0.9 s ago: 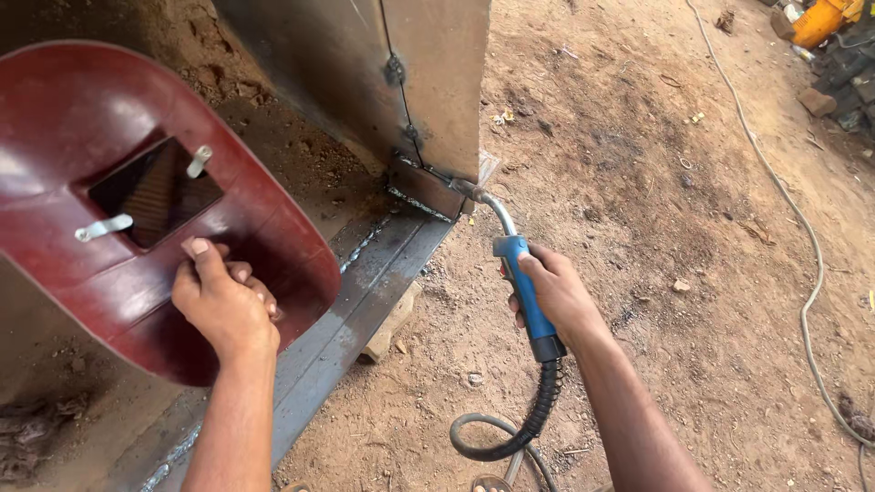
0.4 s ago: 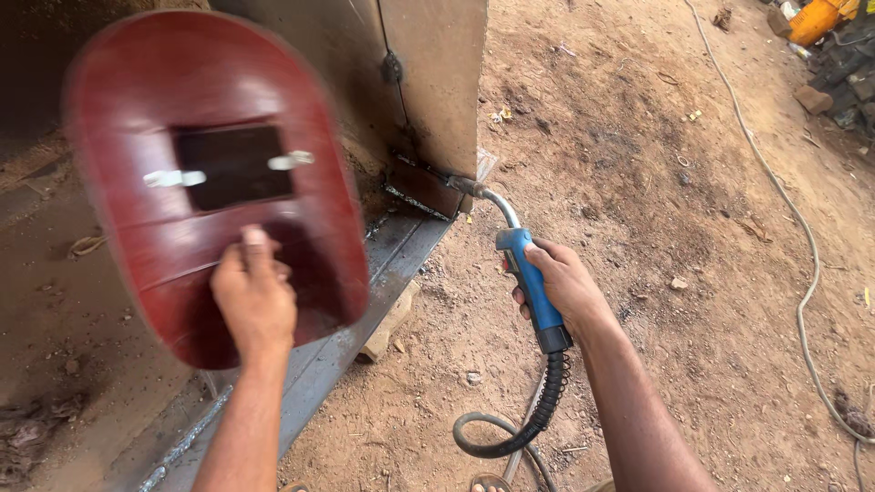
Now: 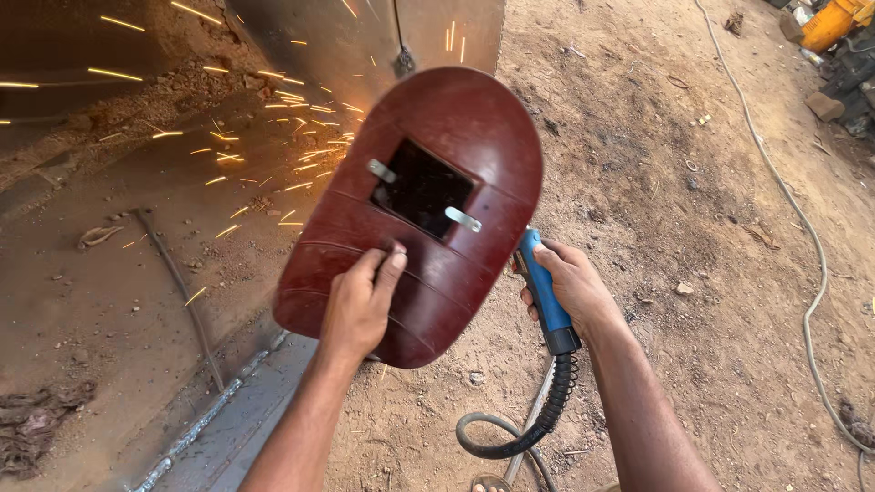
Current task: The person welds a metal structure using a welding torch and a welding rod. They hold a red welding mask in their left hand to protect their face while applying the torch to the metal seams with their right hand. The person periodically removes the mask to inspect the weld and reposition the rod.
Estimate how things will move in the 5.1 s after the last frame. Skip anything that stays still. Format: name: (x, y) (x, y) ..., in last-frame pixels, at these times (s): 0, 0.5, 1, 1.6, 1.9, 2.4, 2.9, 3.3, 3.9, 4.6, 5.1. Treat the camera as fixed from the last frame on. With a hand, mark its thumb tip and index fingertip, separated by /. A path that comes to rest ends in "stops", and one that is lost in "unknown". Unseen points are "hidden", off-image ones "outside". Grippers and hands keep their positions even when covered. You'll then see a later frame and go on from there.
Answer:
red welding mask: (414, 215) (431, 222) (433, 223) (431, 214) (270, 166) (345, 166) (451, 216) (451, 216) (453, 216) (341, 175) (310, 174)
blue welding torch: (543, 287) (544, 296) (543, 296) (541, 294) (535, 275) (534, 277) (549, 303) (545, 304) (543, 305) (530, 272) (528, 277)
left hand: (398, 253)/(397, 255) (417, 259)/(411, 265) (421, 260)/(414, 272) (411, 255)/(410, 261) (301, 224)/(324, 243) (344, 228)/(358, 249) (426, 257)/(420, 265) (425, 258)/(419, 273) (428, 259)/(423, 272) (352, 229)/(366, 249) (326, 228)/(348, 249)
right hand: (538, 249)/(522, 250) (533, 247)/(517, 252) (533, 243)/(517, 256) (530, 241)/(513, 247) (534, 240)/(515, 233) (532, 242)/(515, 237) (529, 243)/(516, 250) (526, 239)/(518, 243) (519, 243)/(511, 249) (530, 236)/(511, 230) (529, 243)/(516, 233)

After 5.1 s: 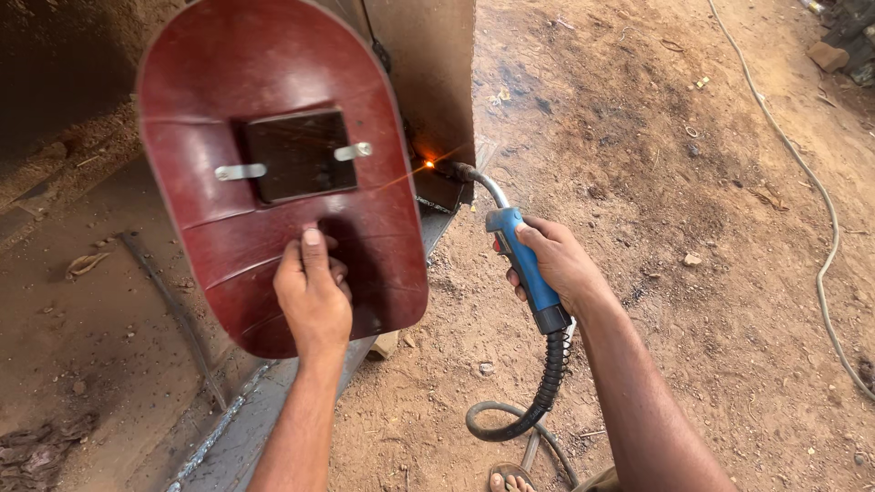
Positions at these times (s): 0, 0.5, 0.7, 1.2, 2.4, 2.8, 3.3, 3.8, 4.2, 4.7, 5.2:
red welding mask: (290, 178) (436, 210) (440, 212) (437, 210) (274, 178) (417, 200) (434, 212) (435, 212) (313, 177) (313, 175) (429, 205)
blue welding torch: (525, 264) (541, 290) (541, 292) (537, 290) (522, 261) (533, 276) (538, 288) (537, 290) (520, 258) (517, 260) (533, 284)
left hand: (310, 232)/(337, 251) (417, 254)/(416, 259) (421, 255)/(418, 259) (421, 254)/(421, 264) (294, 231)/(324, 252) (396, 250)/(401, 262) (416, 256)/(417, 268) (416, 257)/(416, 267) (330, 234)/(351, 253) (324, 232)/(346, 251) (412, 250)/(413, 264)
right hand: (523, 229)/(510, 220) (518, 226)/(504, 239) (515, 229)/(502, 238) (513, 228)/(501, 236) (519, 224)/(498, 217) (516, 224)/(500, 232) (511, 224)/(500, 231) (511, 221)/(497, 230) (516, 221)/(495, 214) (514, 222)/(494, 219) (507, 224)/(493, 237)

